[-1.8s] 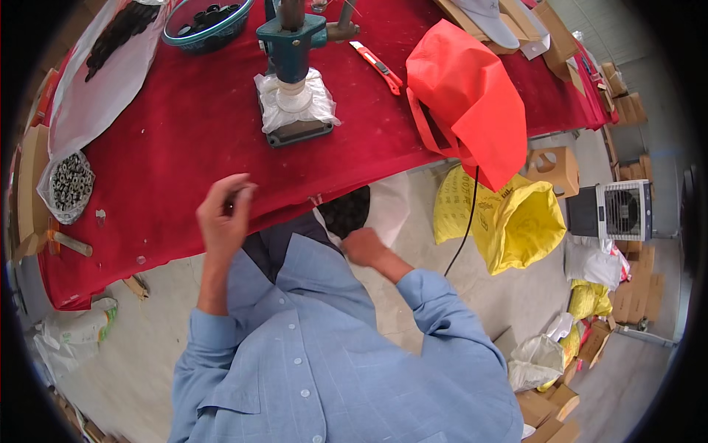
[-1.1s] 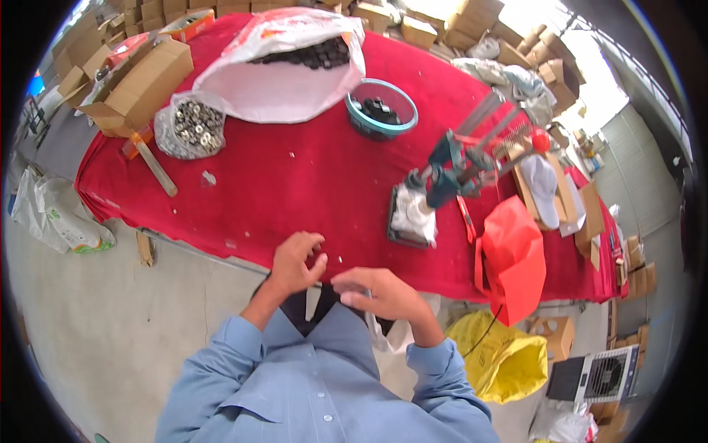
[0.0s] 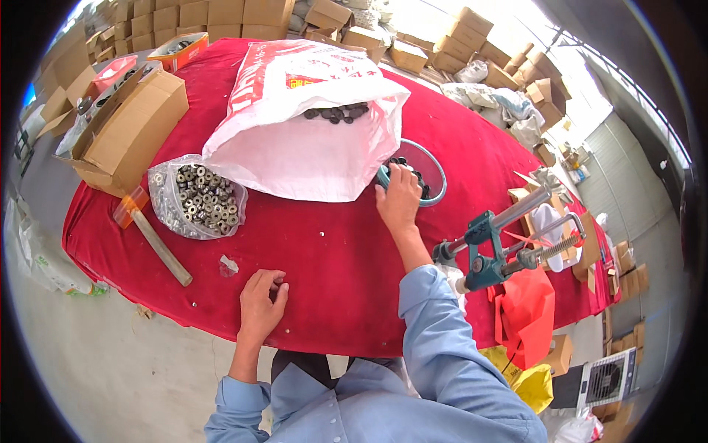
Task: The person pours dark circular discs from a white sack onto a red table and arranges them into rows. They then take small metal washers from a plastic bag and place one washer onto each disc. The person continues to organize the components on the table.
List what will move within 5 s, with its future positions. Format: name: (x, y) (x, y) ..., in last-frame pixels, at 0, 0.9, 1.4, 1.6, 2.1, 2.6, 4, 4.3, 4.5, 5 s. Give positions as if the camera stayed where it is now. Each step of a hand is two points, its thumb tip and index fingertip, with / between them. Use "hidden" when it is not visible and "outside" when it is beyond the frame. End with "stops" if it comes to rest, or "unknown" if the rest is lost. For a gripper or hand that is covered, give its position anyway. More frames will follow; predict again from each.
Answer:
white woven sack: (304, 122) (301, 156) (300, 178) (302, 171) (315, 128) stops
pile of dark discs: hidden hidden hidden (304, 132) (319, 213) (334, 251) (329, 263) (327, 256) (326, 259) (337, 269)
left hand: (282, 287)/(281, 275) (273, 101)/(265, 93) (285, 93)/(278, 89) (297, 104)/(291, 99) (317, 186)/(318, 181) (331, 242)/(332, 227) (278, 244)/(273, 221) (279, 247)/(273, 225) (292, 264)/(283, 230) (311, 284)/(312, 249)
right hand: (378, 186)/(392, 164) (332, 99)/(340, 92) (312, 99)/(317, 95) (311, 108)/(313, 105) (327, 189)/(325, 182) (351, 234)/(350, 219) (318, 298)/(325, 262) (293, 262)/(300, 229) (319, 257)/(331, 226) (317, 290)/(324, 256)

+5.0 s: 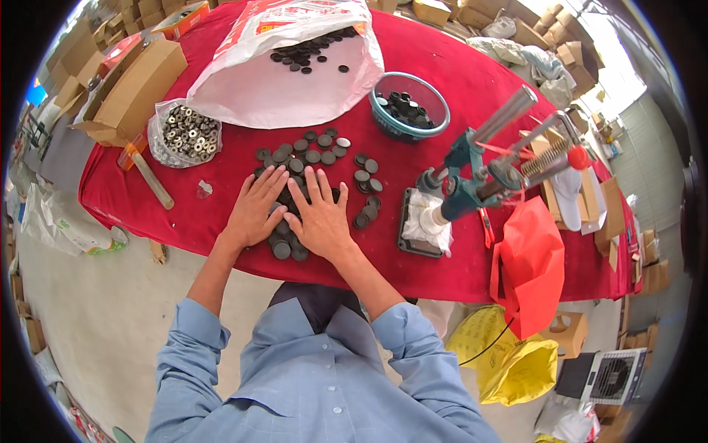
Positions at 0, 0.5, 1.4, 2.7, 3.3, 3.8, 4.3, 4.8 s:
pile of dark discs: (310, 194) (299, 190) stops
left hand: (283, 209)/(285, 174) (269, 191)/(266, 162) (269, 162)/(269, 150) (286, 164)/(287, 144) (253, 153)/(247, 147) (282, 163)/(286, 148) (305, 158)/(310, 142) (287, 145)/(283, 134)
right hand: (288, 214)/(295, 180) (322, 200)/(327, 181) (309, 183)/(308, 162) (336, 162)/(337, 144) (344, 176)/(347, 164) (340, 171)/(340, 161) (351, 159)/(354, 140) (364, 144)/(365, 139)

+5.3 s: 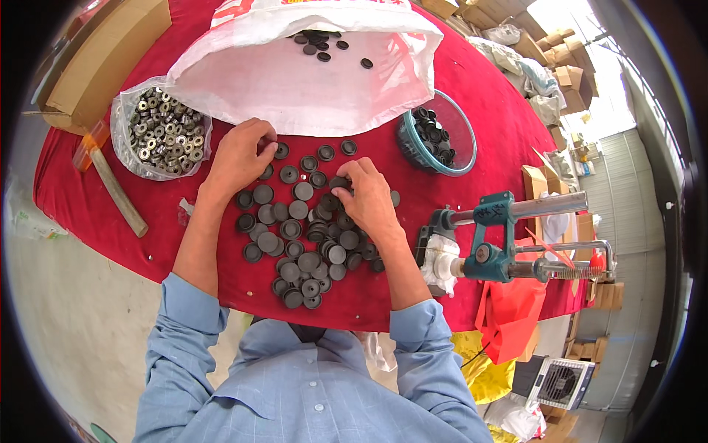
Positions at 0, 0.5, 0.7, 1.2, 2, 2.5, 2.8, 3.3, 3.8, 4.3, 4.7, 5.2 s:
left hand: (271, 149)/(268, 140) (307, 201)/(309, 183) (304, 196)/(307, 180) (286, 191)/(287, 176) (261, 204)/(264, 185) (246, 181)/(250, 171) (207, 192)/(208, 190) (231, 240)/(229, 222) (271, 222)/(277, 197) (245, 202)/(246, 192) (197, 203)/(194, 190) (256, 231)/(273, 209)
right hand: (336, 190)/(340, 176) (388, 174)/(386, 162) (388, 185)/(392, 169) (385, 176)/(390, 169) (330, 208)/(334, 189) (337, 199)/(341, 191) (332, 193)/(333, 183) (301, 220)/(293, 202) (313, 227)/(310, 206) (318, 214)/(321, 201) (322, 215)/(316, 203) (309, 230)/(299, 209)

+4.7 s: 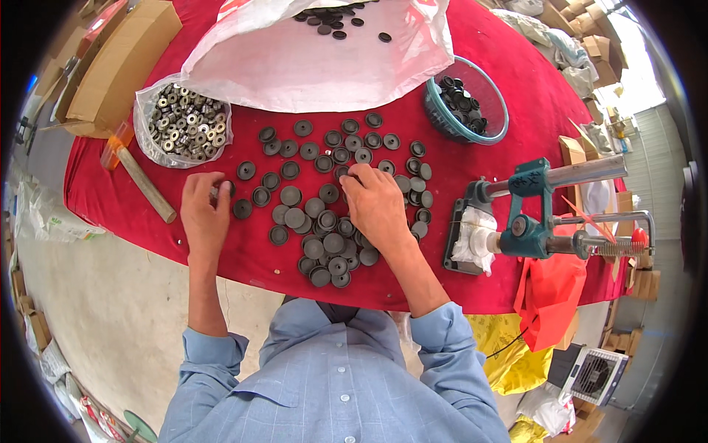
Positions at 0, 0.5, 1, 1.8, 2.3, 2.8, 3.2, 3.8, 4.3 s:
pile of dark discs: (330, 208) (330, 208) (330, 208) (330, 208) (330, 208) (330, 208) (330, 208) (370, 216) (387, 218)
left hand: (224, 187)/(220, 174) (284, 210)/(300, 187) (270, 204)/(278, 188) (278, 230)/(280, 208) (286, 227)/(287, 211) (272, 212)/(269, 204) (295, 247)/(286, 227) (348, 280)/(353, 230) (370, 263)/(377, 211)
right hand: (351, 191)/(344, 178) (339, 206)/(326, 186) (315, 222)/(311, 198) (325, 206)/(329, 196) (328, 195)/(334, 189) (305, 212)/(303, 193) (302, 220)/(300, 194) (421, 256)/(430, 246) (372, 242)/(386, 206)

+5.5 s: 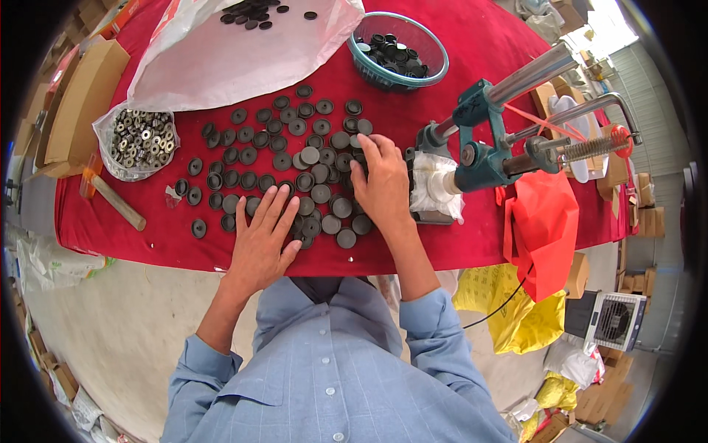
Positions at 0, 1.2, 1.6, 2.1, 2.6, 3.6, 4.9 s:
white woven sack: (238, 51) (254, 28) (245, 31) (242, 45) stops
small stack of dark discs: hidden hidden hidden hidden (382, 117) (360, 144) (356, 110)
left hand: (295, 242)/(294, 200) (190, 51)/(185, 34) (189, 31)/(194, 11) (306, 114)/(312, 97) (317, 110)/(322, 97) (336, 151)/(342, 135) (294, 84)/(300, 81)
right hand: (354, 165)/(361, 137) (380, 142)/(386, 136) (378, 141)/(385, 136) (374, 130)/(380, 115) (370, 120)/(377, 107) (356, 147)/(361, 132) (351, 114)/(358, 99)

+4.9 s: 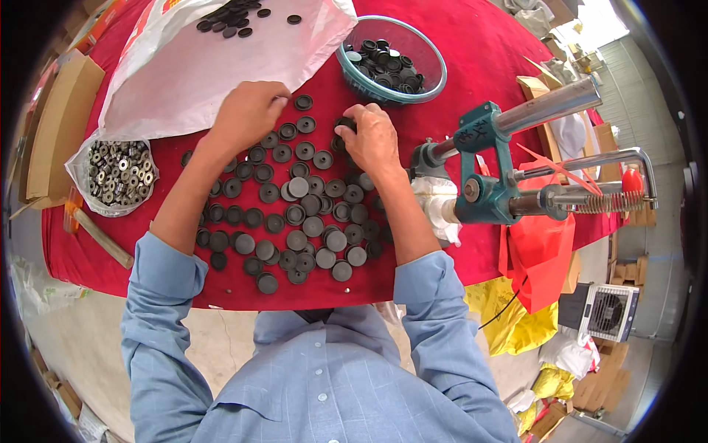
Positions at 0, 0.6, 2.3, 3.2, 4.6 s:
small stack of dark discs: (346, 125) (343, 146) (278, 138) (344, 55) hidden
handful of dark discs: (277, 102) (302, 101) (252, 142) (244, 143) (296, 154)
left hand: (277, 102)/(284, 96) (304, 107)/(307, 93) (248, 143)/(241, 131) (241, 134)/(239, 129) (228, 122)/(231, 114)
right hand: (341, 130)/(348, 113) (340, 150)/(344, 128) (268, 147)/(264, 139) (340, 48)/(345, 46) (293, 154)/(279, 139)

